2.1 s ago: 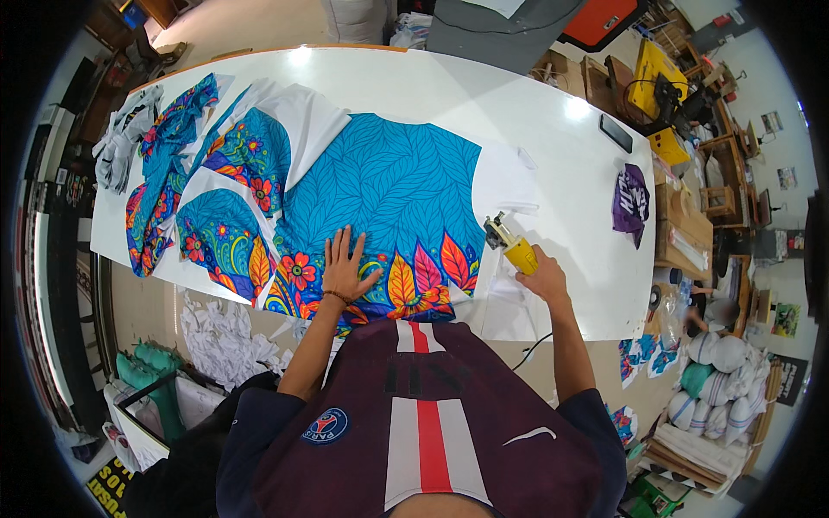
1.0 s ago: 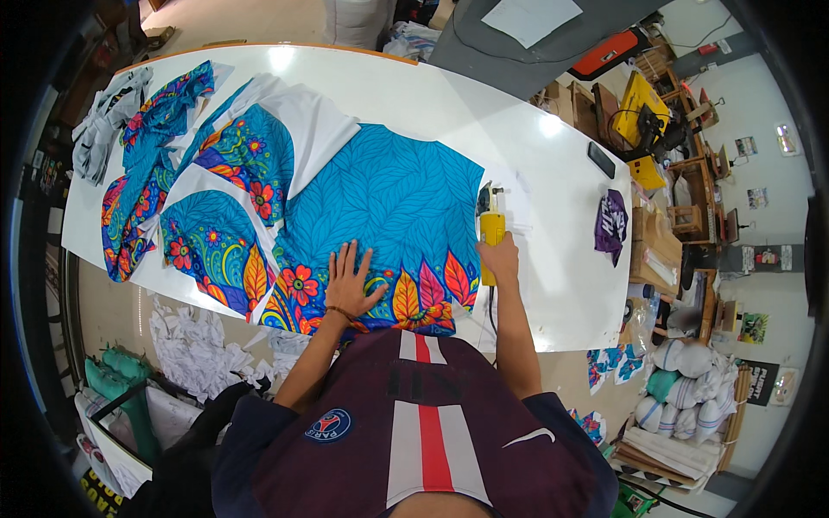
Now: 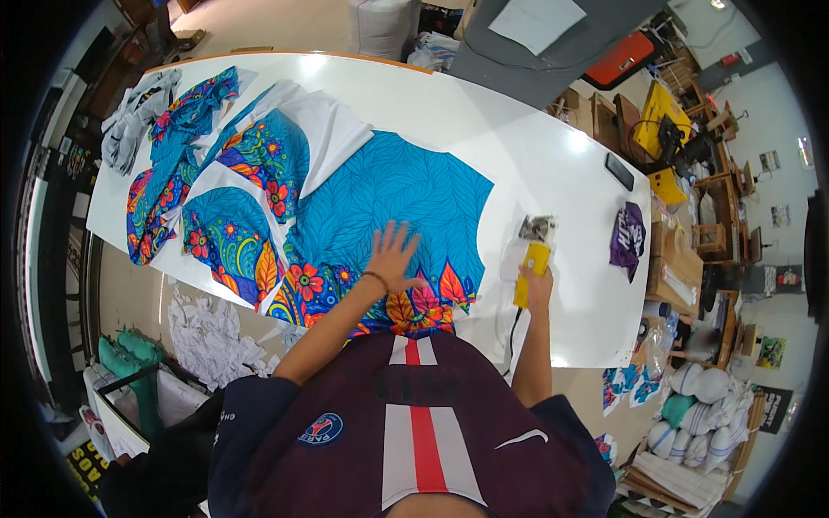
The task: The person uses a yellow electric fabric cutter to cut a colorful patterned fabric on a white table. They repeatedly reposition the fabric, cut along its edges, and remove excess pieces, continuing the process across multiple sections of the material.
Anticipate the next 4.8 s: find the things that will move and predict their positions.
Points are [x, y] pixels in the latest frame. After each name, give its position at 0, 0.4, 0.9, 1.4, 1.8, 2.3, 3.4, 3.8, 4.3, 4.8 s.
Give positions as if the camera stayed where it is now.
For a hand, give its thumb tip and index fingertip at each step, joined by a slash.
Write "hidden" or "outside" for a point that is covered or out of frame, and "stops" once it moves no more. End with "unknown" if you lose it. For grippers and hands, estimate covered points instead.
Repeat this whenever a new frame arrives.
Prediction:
yellow electric fabric cutter: [535, 259] [531, 358] [521, 333] [525, 312] [520, 295] [504, 261] [502, 242] [482, 233] [464, 212] [476, 209]
teal floral printed fabric sheet: [337, 220] [341, 230] [343, 249] [339, 253] [339, 247] [337, 247] [334, 244] stops
white fabric offcut: [514, 265] [515, 349] hidden hidden hidden hidden hidden hidden hidden hidden
left hand: [423, 287]/[416, 235] [443, 336]/[458, 308] [428, 329]/[432, 318] [423, 331]/[425, 318] [423, 328]/[426, 314] [426, 326]/[429, 312] [428, 325]/[428, 310] [428, 325]/[429, 310] [430, 324]/[431, 309] [434, 321]/[435, 307]
right hand: [521, 267]/[529, 264] [515, 366]/[529, 361] [513, 353]/[530, 337] [520, 333]/[533, 315] [518, 318]/[530, 296] [504, 285]/[517, 258] [513, 263]/[512, 233] [490, 258]/[497, 227] [464, 235]/[481, 215] [489, 230]/[494, 201]

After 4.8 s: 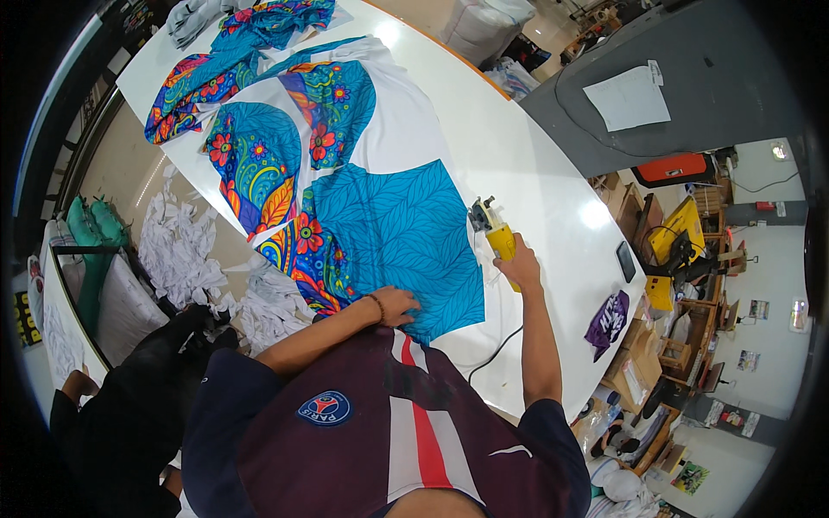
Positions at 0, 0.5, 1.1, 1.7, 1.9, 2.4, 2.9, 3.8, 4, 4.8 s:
yellow electric fabric cutter: [499, 238] [493, 224] [469, 171] [525, 273] [546, 332] [548, 355] [543, 362] stops
teal floral printed fabric sheet: [347, 207] [348, 206] [348, 206] [339, 192] [334, 176] [332, 172] [318, 178] [399, 193] [401, 189] [491, 192]
left hand: [411, 323]/[416, 310] [410, 324]/[416, 314] [410, 326]/[416, 316] [389, 263]/[390, 220] [369, 208]/[367, 169] [465, 297]/[477, 266] [315, 322]/[320, 320] [361, 271]/[364, 241] [362, 248]/[361, 240] [269, 24]/[267, 5]
right hand: [497, 261]/[512, 238] [492, 250]/[507, 226] [471, 200]/[483, 176] [515, 297]/[521, 285] [530, 339]/[533, 333] [537, 353]/[533, 354] [486, 312]/[502, 308] [483, 308]/[497, 296] [470, 304]/[481, 296] [659, 318]/[663, 308]

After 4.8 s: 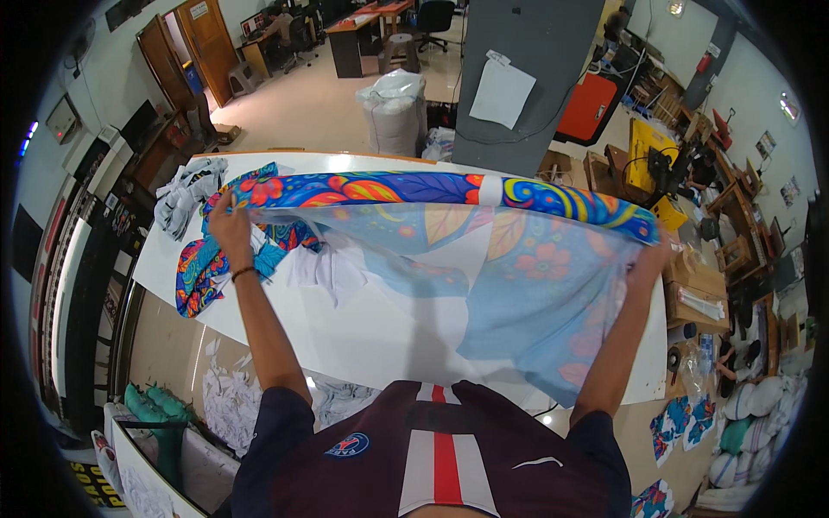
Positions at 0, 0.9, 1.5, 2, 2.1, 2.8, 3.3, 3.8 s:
yellow electric fabric cutter: [585, 344] [585, 344] [586, 337] [584, 352] [584, 351] [572, 325] [573, 353] [520, 422]
teal floral printed fabric sheet: [453, 240] [448, 268] [440, 280] [443, 280] [443, 280] [439, 287] [440, 293] [443, 306]
left hand: [238, 200]/[230, 188] [277, 336]/[278, 315] [346, 334]/[342, 323] [367, 331]/[358, 310] [365, 337]/[349, 313] [373, 373]/[330, 335] [375, 382]/[336, 349] [370, 325]/[354, 294]
right hand: [650, 230]/[648, 220] [618, 311]/[615, 289] [578, 334]/[599, 338] [585, 344]/[581, 346] [584, 344]/[581, 345] [561, 328]/[568, 324] [560, 357]/[570, 351] [503, 431]/[528, 411]

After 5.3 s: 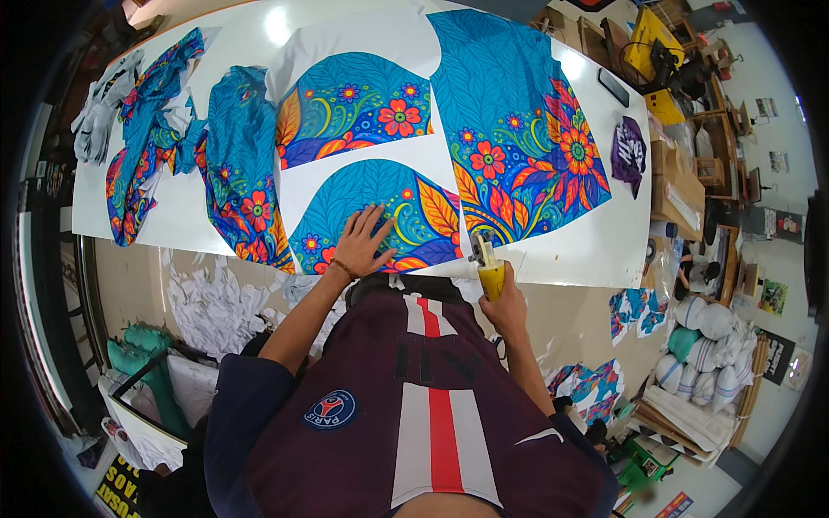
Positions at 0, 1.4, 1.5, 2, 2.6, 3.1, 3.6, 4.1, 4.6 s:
yellow electric fabric cutter: [490, 273] [469, 133] [464, 121] [460, 94] [518, 185] [518, 218] [476, 213] [466, 184] [473, 177]
teal floral printed fabric sheet: hidden [386, 157] [385, 158] [384, 146] [384, 128] [401, 164] [403, 154] [400, 154] [396, 155]
right hand: [485, 297]/[506, 261] [462, 158]/[482, 126] [459, 144]/[477, 115] [455, 115]/[470, 107] [503, 198]/[511, 189] [504, 238]/[516, 222] [467, 236]/[493, 217] [454, 199]/[482, 189] [460, 192]/[486, 179]

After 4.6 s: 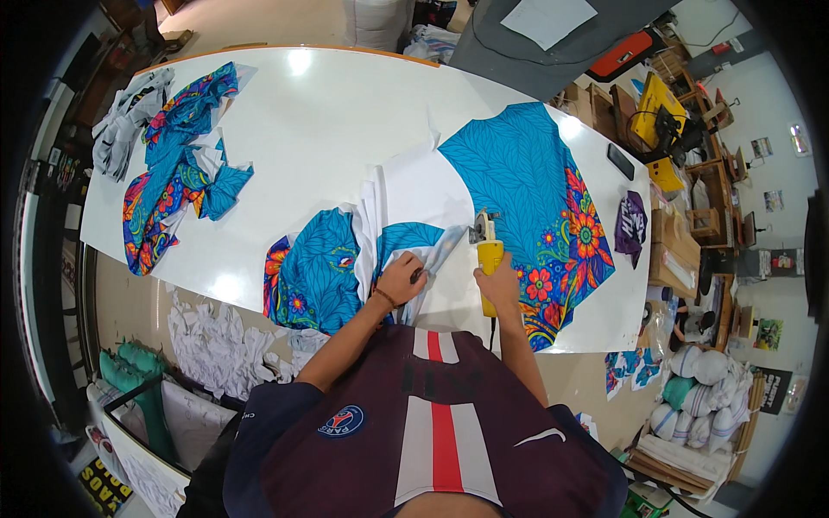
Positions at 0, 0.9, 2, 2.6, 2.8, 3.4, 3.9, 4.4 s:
yellow electric fabric cutter: [490, 255] [515, 166] [619, 291] [599, 362] [586, 349] [570, 304] [577, 283] [620, 292]
teal floral printed fabric sheet: [421, 231] [410, 236] [324, 236] [317, 236] stops
teal floral shirt panel: hidden hidden [538, 206] [527, 227] [509, 233] [168, 103] [191, 116] [191, 116]
left hand: [425, 276]/[420, 271] [421, 279]/[417, 273] [358, 160]/[348, 150] [492, 272]/[486, 248] [454, 202]/[449, 189] [123, 63]/[131, 62] [331, 206]/[315, 201] [332, 201]/[328, 202]
right hand: [478, 270]/[502, 257] [490, 217]/[500, 188] [550, 303]/[555, 292] [572, 346]/[569, 346] [564, 325]/[561, 328] [549, 278]/[544, 280] [555, 283]/[561, 280] [555, 240]/[567, 236]

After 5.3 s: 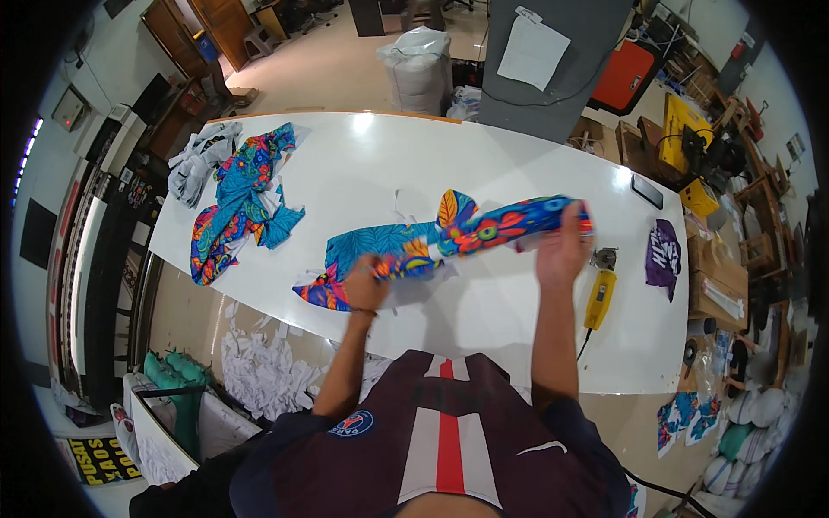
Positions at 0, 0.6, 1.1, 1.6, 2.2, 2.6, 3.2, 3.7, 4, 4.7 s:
yellow electric fabric cutter: [601, 294] [601, 294] [601, 294] [601, 294] [601, 294] [612, 268] [615, 250] [616, 245] [598, 245] [565, 275]
teal floral printed fabric sheet: [434, 246] [448, 176] [453, 76] [454, 189] [444, 226] [449, 226] [452, 230] [449, 227] stops
left hand: [380, 276]/[376, 257] [244, 127]/[236, 128] [186, 92]/[162, 92] [289, 243]/[291, 232] [320, 275]/[307, 265] [359, 280]/[319, 251] [359, 286]/[320, 256] [365, 305]/[326, 273] unknown
right hand: [574, 206]/[566, 203] [674, 114]/[659, 110] [739, 186]/[724, 166] [597, 268]/[589, 269] [592, 297]/[587, 300] [600, 294]/[616, 295] [592, 278]/[601, 281] [594, 275]/[597, 271] [576, 272]/[583, 268] [554, 323]/[567, 319]

